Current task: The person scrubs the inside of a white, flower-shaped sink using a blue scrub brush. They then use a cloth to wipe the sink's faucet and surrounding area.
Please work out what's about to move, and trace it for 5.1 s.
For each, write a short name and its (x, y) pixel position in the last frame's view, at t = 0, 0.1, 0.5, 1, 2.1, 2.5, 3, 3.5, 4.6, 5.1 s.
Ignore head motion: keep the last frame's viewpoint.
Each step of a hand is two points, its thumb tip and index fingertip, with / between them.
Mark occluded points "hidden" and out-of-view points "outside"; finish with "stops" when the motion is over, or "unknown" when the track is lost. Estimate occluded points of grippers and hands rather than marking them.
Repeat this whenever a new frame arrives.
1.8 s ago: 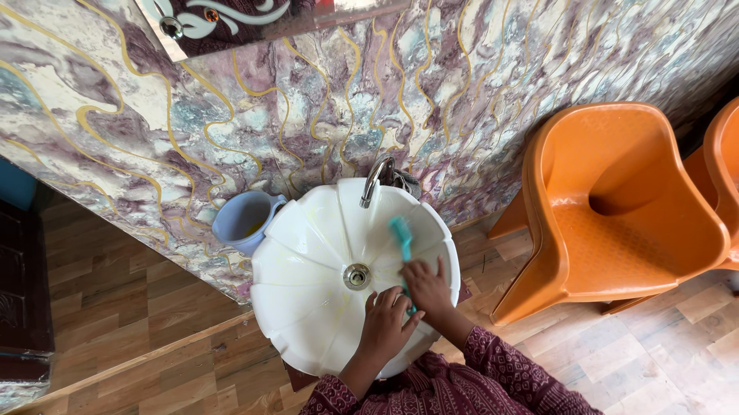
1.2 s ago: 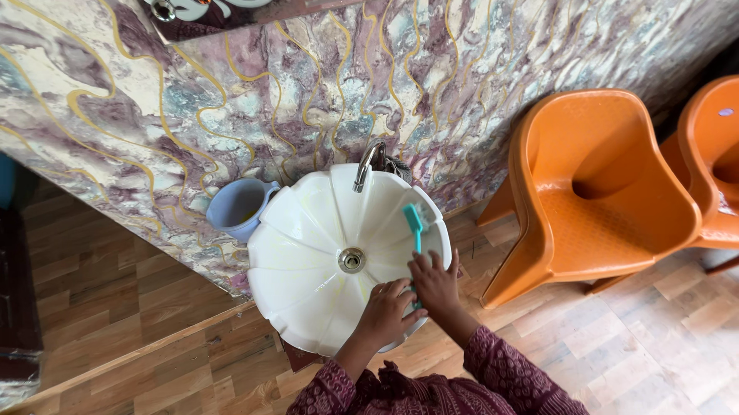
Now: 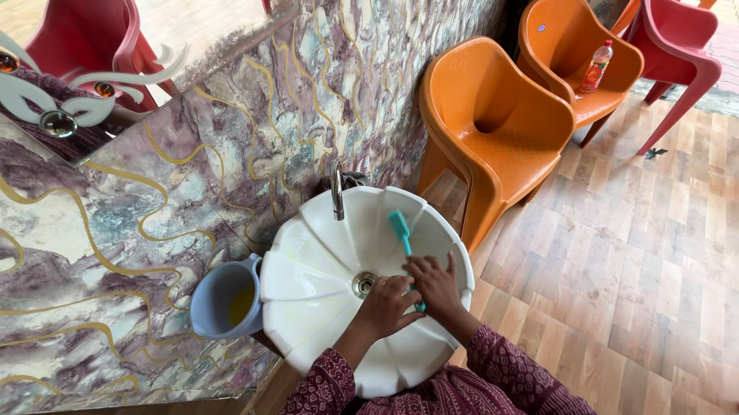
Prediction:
turquoise scrub brush: (406, 246) (405, 243) (402, 240) (368, 260) (358, 227) (383, 236) (390, 266) (393, 276) (399, 274) (425, 258)
left hand: (422, 316)/(416, 298) (420, 311)/(412, 297) (416, 316)/(410, 302) (415, 313)/(404, 300) (392, 285)/(380, 270) (406, 300)/(397, 289) (419, 324)/(410, 307) (420, 330)/(420, 318) (419, 318)/(420, 305) (417, 317)/(415, 308)
right hand: (414, 288)/(407, 268) (410, 285)/(402, 265) (407, 281)/(401, 266) (388, 296)/(377, 278) (372, 260)/(360, 241) (394, 276)/(385, 253) (401, 308)/(390, 280) (407, 310)/(395, 288) (410, 305)/(402, 280) (420, 302)/(418, 274)

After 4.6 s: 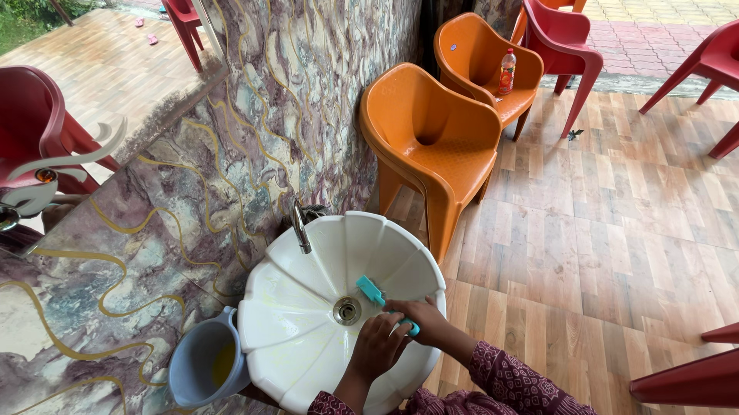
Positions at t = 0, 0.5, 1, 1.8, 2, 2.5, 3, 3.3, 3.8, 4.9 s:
turquoise scrub brush: (380, 301) (401, 279) (388, 275) (400, 286) (363, 309) (388, 294) (386, 296) (374, 307) (383, 298) (353, 349)
left hand: (409, 339)/(406, 325) (407, 339)/(403, 330) (398, 350)/(394, 328) (366, 371)/(367, 341) (368, 376)/(364, 358) (350, 371)/(356, 344) (343, 366)/(360, 339) (331, 382)/(339, 359) (334, 379)/(346, 349) outside/(344, 408)
right hand: (398, 329)/(385, 306) (407, 323)/(399, 297) (396, 315)/(390, 290) (387, 329)/(392, 304) (362, 350)/(367, 325) (377, 328)/(384, 306) (376, 332)/(382, 307) (364, 344)/(367, 319) (366, 340)/(375, 311) (350, 396)/(355, 364)

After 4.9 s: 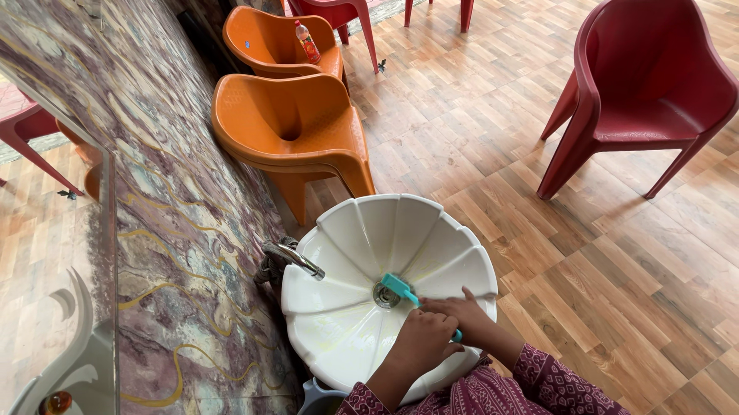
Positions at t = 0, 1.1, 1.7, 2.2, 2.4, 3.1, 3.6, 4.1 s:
turquoise scrub brush: (411, 297) (424, 246) (428, 237) (425, 238) (423, 257) (430, 272) (455, 248) (441, 247)
left hand: (461, 352)/(447, 335) (453, 327)/(447, 302) (440, 299)/(442, 296) (446, 313)/(445, 298) (456, 321)/(454, 308) (469, 332)/(461, 314) (474, 334)/(465, 316) (450, 276)/(444, 256)
right hand: (437, 330)/(419, 308) (433, 286)/(423, 257) (433, 271)/(427, 252) (436, 279)/(426, 258) (440, 293)/(428, 277) (442, 307)/(434, 291) (455, 294)/(451, 268) (438, 257)/(439, 253)

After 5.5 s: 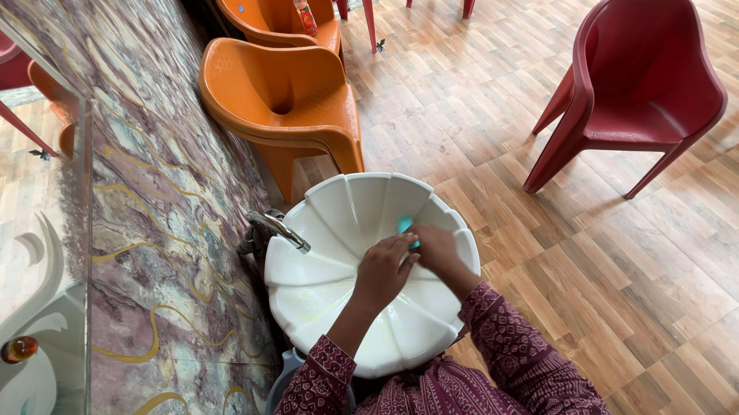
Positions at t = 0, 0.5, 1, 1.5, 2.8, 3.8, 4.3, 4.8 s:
turquoise scrub brush: (409, 233) (406, 255) (401, 265) (372, 243) (364, 247) (377, 254) (401, 230) (410, 225)
left hand: (416, 255)/(415, 236) (410, 262)/(407, 247) (406, 270)/(402, 261) (403, 271)/(392, 263) (400, 298)/(388, 281) (417, 300)/(404, 282) (424, 298)/(417, 272) (423, 303)/(419, 274)
right hand: (409, 249)/(404, 236) (396, 253)/(393, 248) (391, 270)/(392, 267) (381, 265)/(380, 256) (375, 278)/(367, 262) (391, 279)/(384, 263) (409, 265)/(402, 246) (416, 262)/(409, 241)

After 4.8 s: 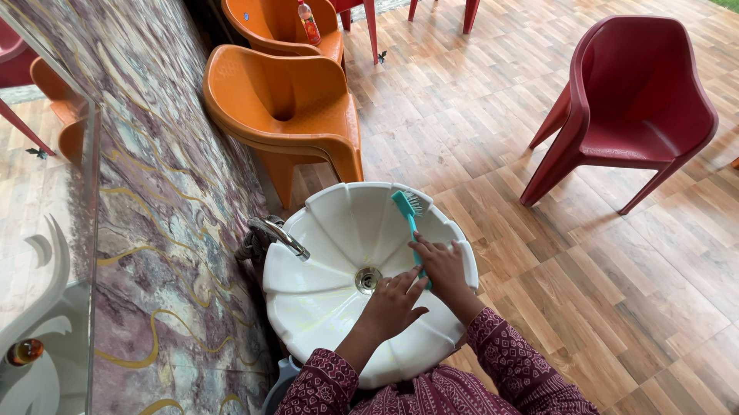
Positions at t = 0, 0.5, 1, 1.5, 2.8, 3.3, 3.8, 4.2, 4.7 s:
turquoise scrub brush: (413, 233) (411, 241) (393, 273) (405, 301) (420, 288) (413, 310) (425, 308) (389, 311) (396, 298)
left hand: (425, 310)/(422, 281) (431, 311)/(424, 284) (437, 317)/(428, 296) (420, 288)/(405, 284) (434, 281)/(418, 279) (431, 291)/(418, 287) (443, 311)/(421, 301) (413, 301)/(389, 295) (425, 335)/(409, 316)
right hand: (418, 270)/(411, 249) (421, 280)/(409, 258) (417, 301)/(409, 286) (405, 294)/(406, 289) (420, 294)/(425, 294) (415, 304)/(423, 311) (411, 320)/(413, 326) (386, 327)/(384, 308) (401, 322)/(404, 311)

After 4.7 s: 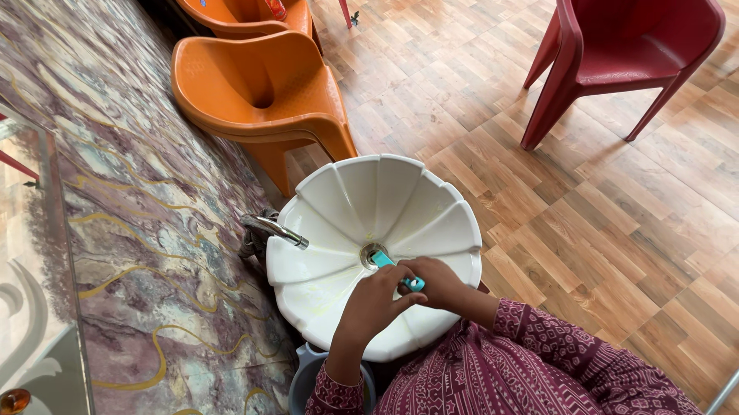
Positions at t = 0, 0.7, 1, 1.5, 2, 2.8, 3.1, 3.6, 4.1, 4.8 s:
turquoise scrub brush: (393, 269) (416, 265) (398, 267) (388, 280) (391, 279) (385, 258) (386, 219) (382, 218) (372, 218) (361, 214)
left hand: (424, 300)/(408, 283) (422, 275)/(421, 257) (414, 279)/(409, 264) (412, 294)/(405, 279) (449, 306)/(428, 289) (428, 301)/(412, 282) (410, 284)/(396, 257) (419, 289)/(397, 261) (411, 280)/(390, 259) (391, 263)/(374, 257)
right hand: (401, 291)/(404, 280) (414, 280)/(412, 264) (403, 285)/(399, 271) (398, 300)/(392, 281) (425, 309)/(416, 291) (412, 296)/(396, 271) (394, 257)/(387, 247) (387, 253)/(386, 242) (386, 253)/(377, 241) (372, 249)/(364, 243)

